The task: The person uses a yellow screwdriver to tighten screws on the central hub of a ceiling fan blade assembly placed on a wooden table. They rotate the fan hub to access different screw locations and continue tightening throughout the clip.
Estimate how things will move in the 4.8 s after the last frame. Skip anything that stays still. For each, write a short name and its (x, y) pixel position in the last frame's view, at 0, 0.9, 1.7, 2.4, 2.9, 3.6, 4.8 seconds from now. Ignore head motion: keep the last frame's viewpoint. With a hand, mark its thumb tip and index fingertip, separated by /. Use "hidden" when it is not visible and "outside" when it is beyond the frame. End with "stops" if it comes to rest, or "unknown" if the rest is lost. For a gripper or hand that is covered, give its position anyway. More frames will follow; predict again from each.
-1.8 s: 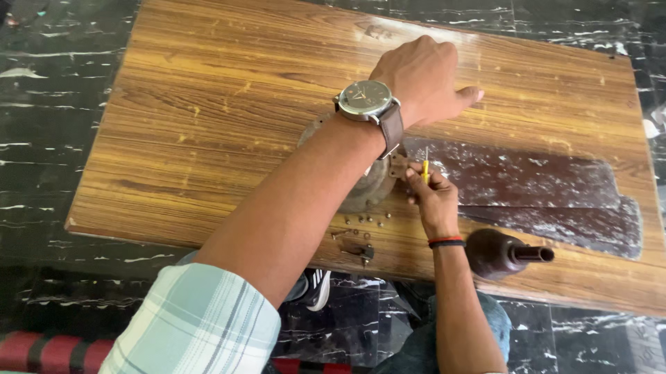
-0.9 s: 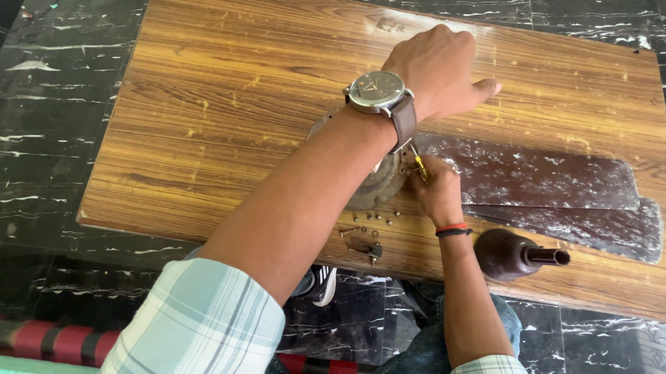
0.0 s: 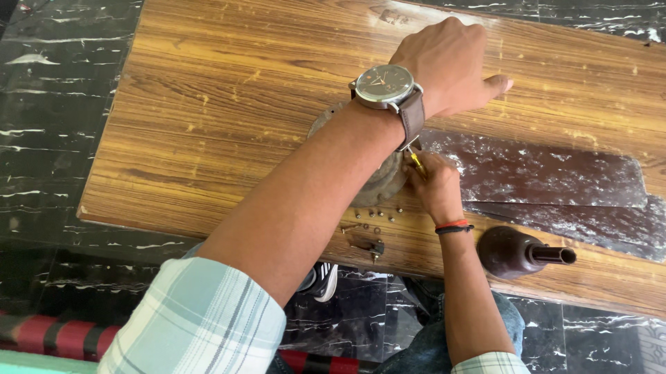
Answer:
left hand: (504, 82)/(461, 54) (500, 81)/(453, 59) (505, 83)/(456, 56) (507, 82)/(461, 53) (502, 83)/(452, 64) stops

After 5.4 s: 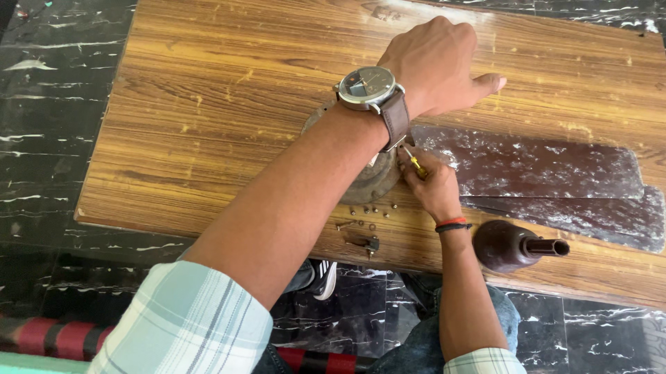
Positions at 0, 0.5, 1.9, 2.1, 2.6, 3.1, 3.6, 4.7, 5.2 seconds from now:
left hand: (497, 83)/(447, 65) (501, 83)/(457, 54) (503, 82)/(453, 60) (499, 84)/(452, 61) (503, 83)/(455, 58) (500, 82)/(453, 64) (500, 81)/(451, 58) stops

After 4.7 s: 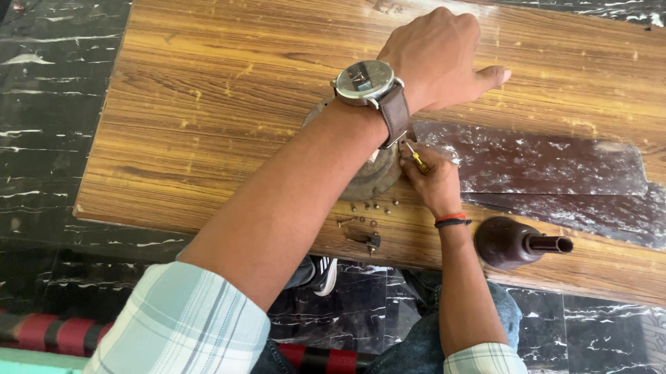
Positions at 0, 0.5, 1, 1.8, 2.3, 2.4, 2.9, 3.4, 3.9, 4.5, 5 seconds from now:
yellow screwdriver: (416, 157) (417, 155) (417, 155) (420, 154) (430, 155) (423, 153) (423, 152) (420, 153) stops
left hand: (503, 75)/(454, 49) (504, 75)/(454, 52) (505, 73)/(456, 50) (542, 75)/(458, 68) (477, 37)/(457, 46) (458, 32)/(453, 41) (448, 29)/(444, 51) (450, 30)/(446, 52) (452, 33)/(447, 53) (460, 41)/(452, 54) (464, 45)/(447, 64)
right hand: (403, 161)/(406, 143) (408, 163)/(409, 141) (403, 161)/(409, 142) (401, 159)/(415, 142) (412, 162)/(408, 153) (408, 163)/(405, 151) (409, 160)/(405, 152) (409, 162)/(405, 150) (406, 161)/(409, 149) (403, 160)/(408, 157) (401, 160)/(407, 146)

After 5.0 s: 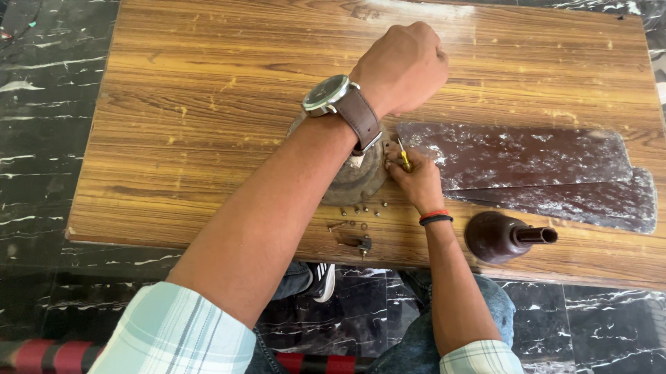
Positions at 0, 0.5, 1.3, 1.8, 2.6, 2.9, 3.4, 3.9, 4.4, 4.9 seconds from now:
yellow screwdriver: (404, 157) (428, 142) (421, 157) (414, 158) (407, 154) stops
left hand: (437, 52)/(424, 71) (423, 59)/(408, 74) (433, 59)/(420, 73) (436, 61)/(422, 72) (442, 57)/(424, 70) (443, 61)/(423, 71) (448, 68)/(427, 75) (449, 70)/(429, 71) (449, 71)/(427, 76) (446, 65)/(425, 70)
right hand: (389, 165)/(394, 150) (422, 155)/(436, 131) (427, 145)/(435, 142) (414, 149)/(429, 148) (418, 148)/(423, 115) (417, 147)/(428, 117) (412, 149)/(419, 127) (410, 148)/(413, 127) (405, 152)/(408, 131) (403, 151)/(416, 138)

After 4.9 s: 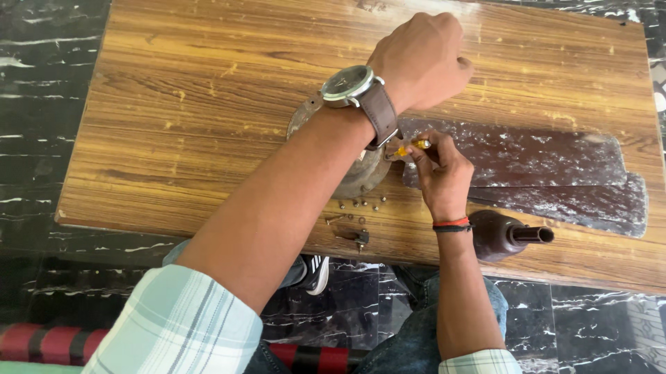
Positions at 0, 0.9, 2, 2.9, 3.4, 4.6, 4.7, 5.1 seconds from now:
right hand: (408, 146)/(422, 134) (410, 146)/(414, 125) (410, 145)/(412, 116) (426, 157)/(421, 155) (389, 198)/(384, 196) (402, 144)/(400, 129) (401, 142)/(400, 131) (401, 144)/(404, 140)

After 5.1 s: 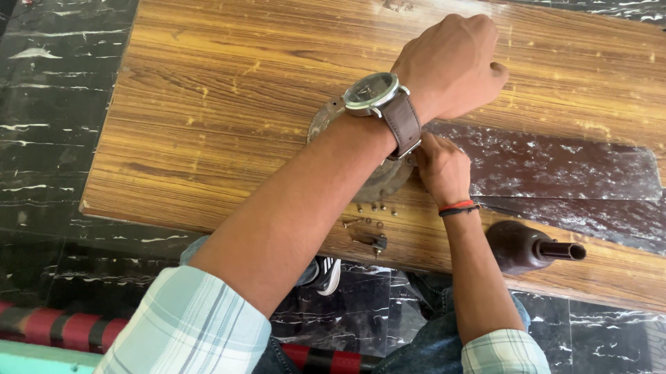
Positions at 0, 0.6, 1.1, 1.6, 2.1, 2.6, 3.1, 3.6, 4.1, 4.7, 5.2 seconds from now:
yellow screwdriver: hidden hidden hidden hidden hidden hidden hidden hidden (461, 147) (451, 137) (438, 139)
right hand: (419, 147)/(422, 143) (416, 144)/(419, 137) (414, 148)/(416, 139) (416, 144)/(418, 139) (419, 147)/(416, 133) (414, 144)/(418, 137) (415, 146)/(415, 137) (440, 130)/(447, 123) (478, 120)/(480, 113) (462, 131)/(468, 122) (443, 133)/(455, 116)

